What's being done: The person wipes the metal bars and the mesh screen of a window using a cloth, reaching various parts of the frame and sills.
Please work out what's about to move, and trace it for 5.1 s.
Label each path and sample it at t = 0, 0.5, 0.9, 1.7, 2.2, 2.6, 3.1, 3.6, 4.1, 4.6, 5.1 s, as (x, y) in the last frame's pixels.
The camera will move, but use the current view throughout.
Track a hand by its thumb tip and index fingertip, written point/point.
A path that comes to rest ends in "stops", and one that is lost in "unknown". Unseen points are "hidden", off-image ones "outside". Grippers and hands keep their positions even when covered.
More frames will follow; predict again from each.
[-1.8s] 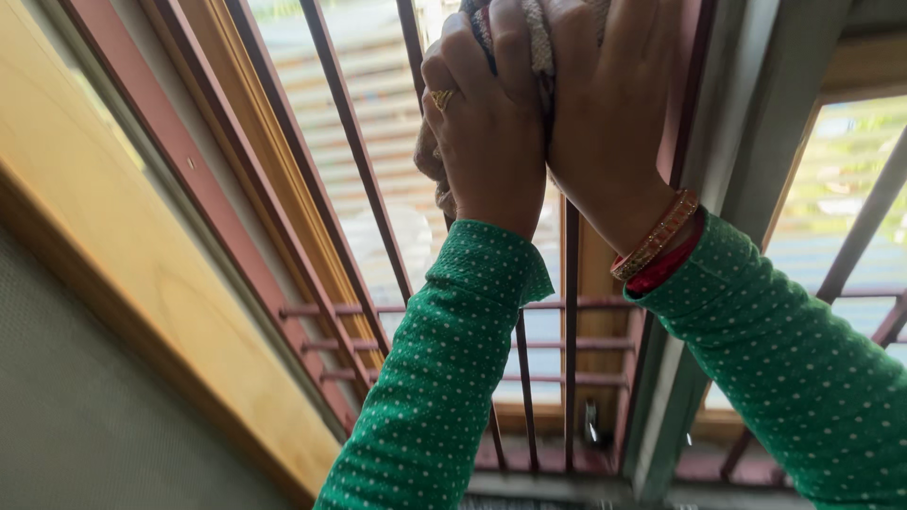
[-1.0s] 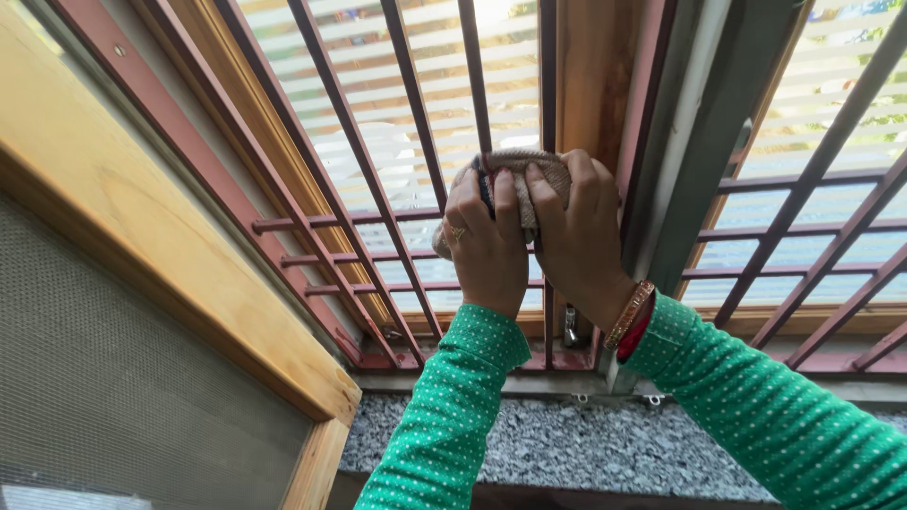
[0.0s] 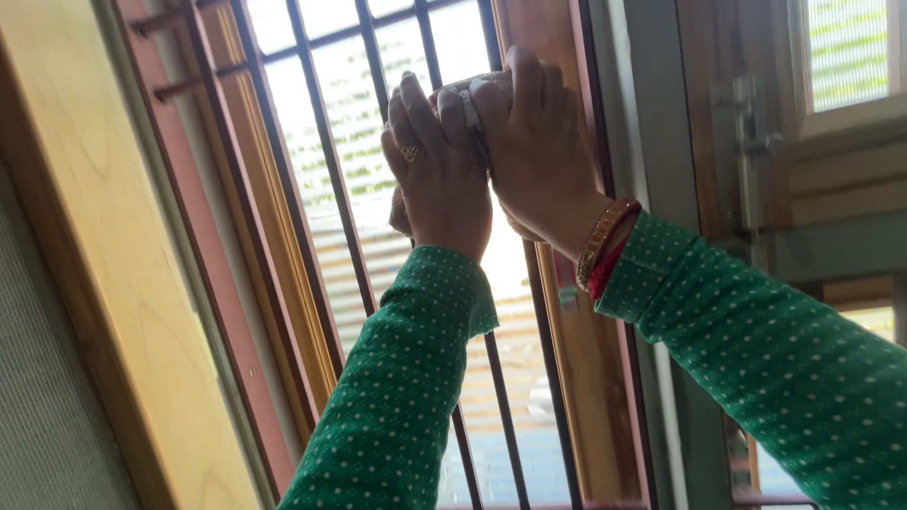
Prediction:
beige cloth with navy and red stripes: (465, 113) (455, 45) (466, 45) (536, 354) outside outside outside outside outside outside outside
left hand: (464, 138)/(441, 90) (453, 62)/(427, 14) (463, 68)/outside (531, 360)/(514, 325) outside outside outside outside outside outside outside
right hand: (491, 124)/(486, 93) (480, 52)/(477, 21) (482, 53)/(487, 18) (556, 361)/(559, 332) outside outside outside outside outside outside outside

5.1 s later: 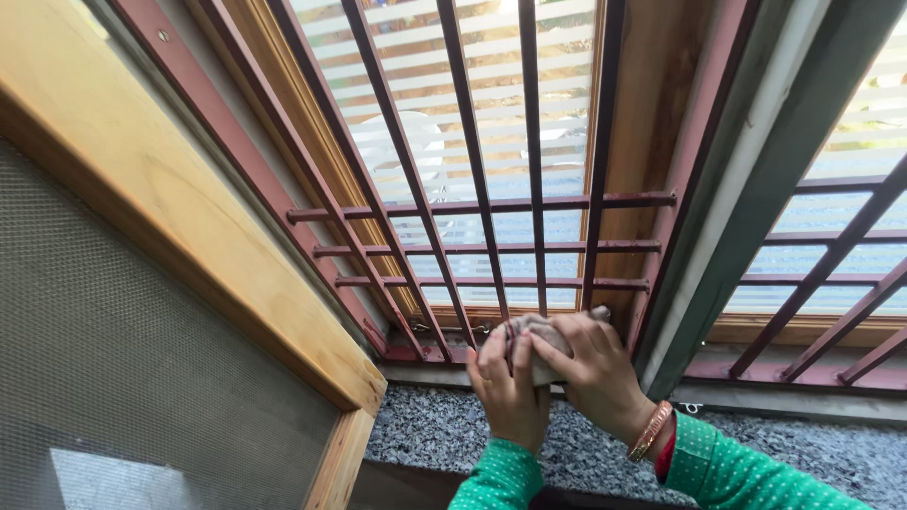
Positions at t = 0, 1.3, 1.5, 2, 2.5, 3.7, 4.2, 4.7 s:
beige cloth with navy and red stripes: (539, 343) (445, 220) (441, 217) (439, 217) (448, 213) hidden hidden outside
left hand: (546, 361)/(523, 331) (434, 230)/(428, 195) (430, 230)/(425, 193) (432, 234)/(427, 197) (439, 231)/(431, 196) unknown
right hand: (559, 365)/(535, 335) (464, 239)/(439, 201) (462, 240)/(438, 201) (465, 244)/(443, 205) (463, 246)/(445, 205) unknown

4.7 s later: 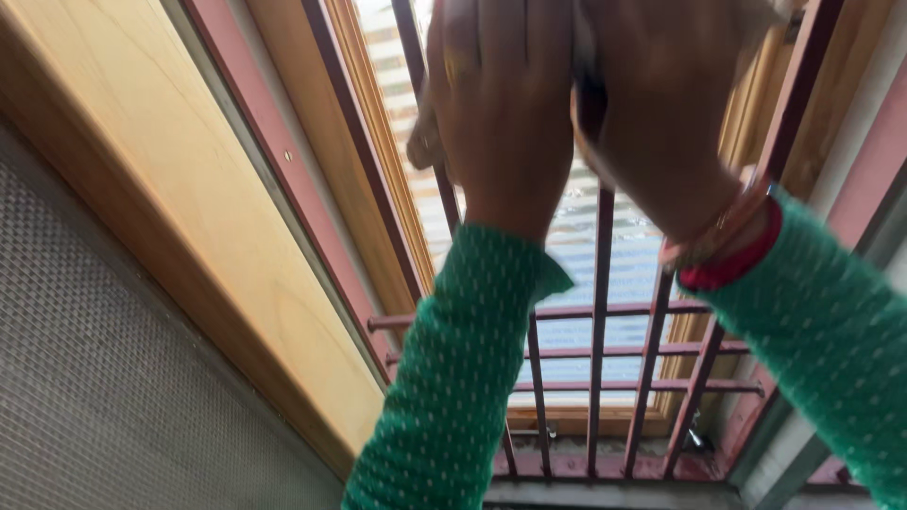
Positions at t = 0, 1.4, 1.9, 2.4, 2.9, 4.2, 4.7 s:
beige cloth with navy and red stripes: (584, 64) (588, 505) outside outside outside outside outside
left hand: (545, 35)/outside outside/(590, 507) outside outside outside outside outside
right hand: (586, 57)/(583, 3) outside/(602, 509) outside outside outside outside outside

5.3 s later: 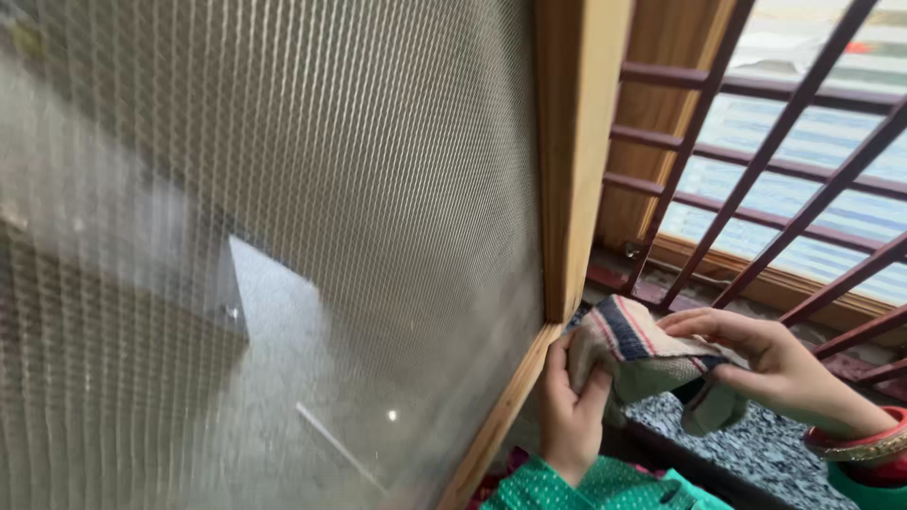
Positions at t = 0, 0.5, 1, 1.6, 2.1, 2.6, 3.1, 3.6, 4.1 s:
beige cloth with navy and red stripes: (649, 357) (586, 410) outside (502, 378) (396, 498) (481, 405) (417, 441) (488, 381) (460, 399)
left hand: (607, 363)/(590, 326) (595, 458)/(550, 397) outside outside outside (436, 509)/(384, 462) outside/(372, 456) (419, 509)/(363, 460) (422, 505)/(365, 458)
right hand: (702, 372)/(668, 330) (621, 476)/(599, 362) outside/(472, 452) (483, 391)/(511, 330) outside/(382, 453) (464, 418)/(478, 357) (429, 471)/(413, 400) (482, 398)/(489, 353) (469, 421)/(456, 368)

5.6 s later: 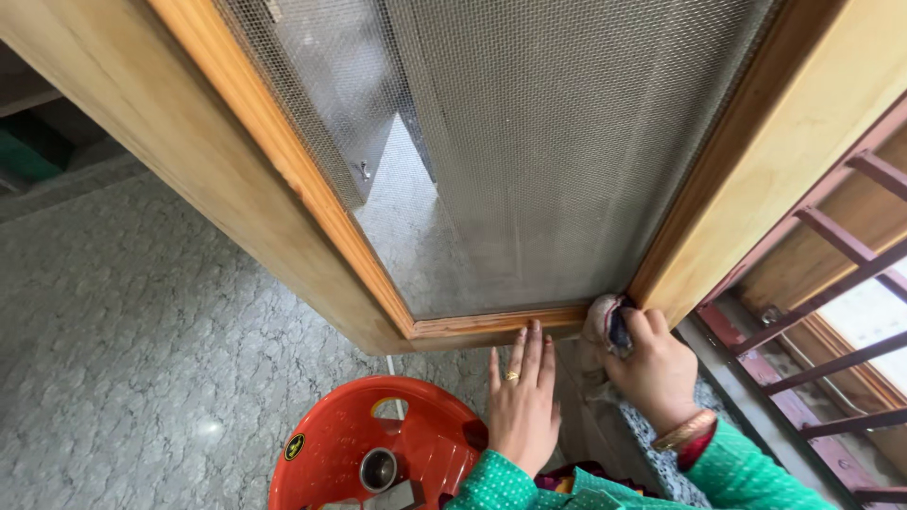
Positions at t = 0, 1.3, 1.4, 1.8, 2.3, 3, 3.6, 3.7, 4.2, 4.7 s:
beige cloth with navy and red stripes: (608, 333) (609, 338) (613, 338) (617, 327) (617, 374) (629, 398) (636, 381) (632, 379) (548, 357) (563, 357)
left hand: (554, 405)/(543, 335) (551, 402)/(543, 388) (550, 405)/(541, 390) (549, 397)/(540, 373) (565, 385)/(558, 344) (571, 397)/(576, 355) (573, 403)/(569, 384) (573, 404)/(569, 382) (524, 397)/(521, 374) (510, 401)/(485, 340)
right hand: (601, 346)/(626, 315) (602, 345)/(623, 311) (605, 340)/(625, 314) (613, 344)/(633, 306) (607, 344)/(616, 324) (613, 375)/(621, 345) (620, 357)/(636, 332) (624, 362)/(635, 328) (553, 380)/(564, 328) (578, 389)/(571, 329)

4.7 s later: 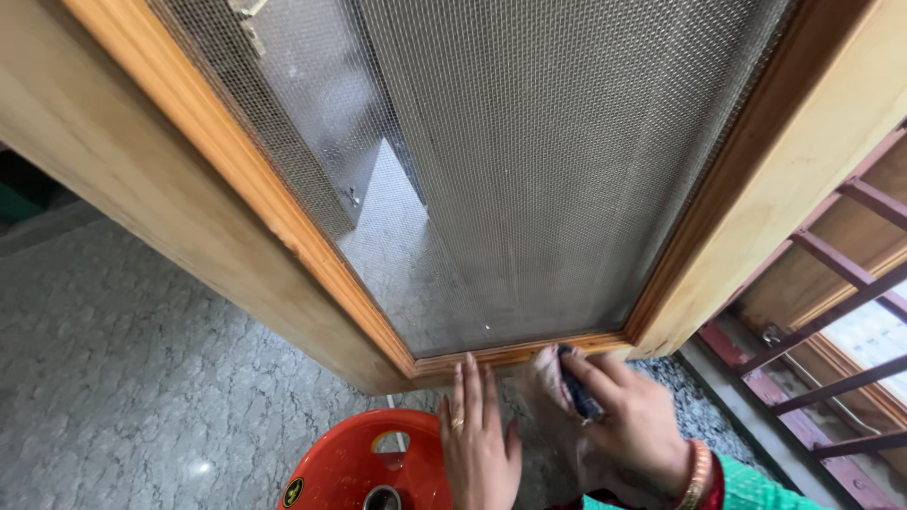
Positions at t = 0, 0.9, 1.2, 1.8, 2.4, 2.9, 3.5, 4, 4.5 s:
beige cloth with navy and red stripes: (561, 382) (507, 377) (567, 366) (472, 377) (481, 384) (541, 371) (440, 389) (495, 377) (465, 389)
left hand: (511, 429)/(481, 368) (508, 439)/(471, 364) (502, 429)/(470, 356) (489, 431)/(445, 361) (478, 437)/(448, 366) (461, 438)/(422, 375) (452, 454)/(424, 391) (466, 429)/(439, 380) (467, 422)/(437, 371)
right hand: (578, 415)/(567, 353) (513, 395)/(501, 360) (590, 395)/(573, 347) (491, 398)/(472, 358) (511, 411)/(486, 366) (564, 399)/(541, 346) (458, 403)/(445, 375) (521, 411)/(498, 361) (473, 411)/(457, 370)

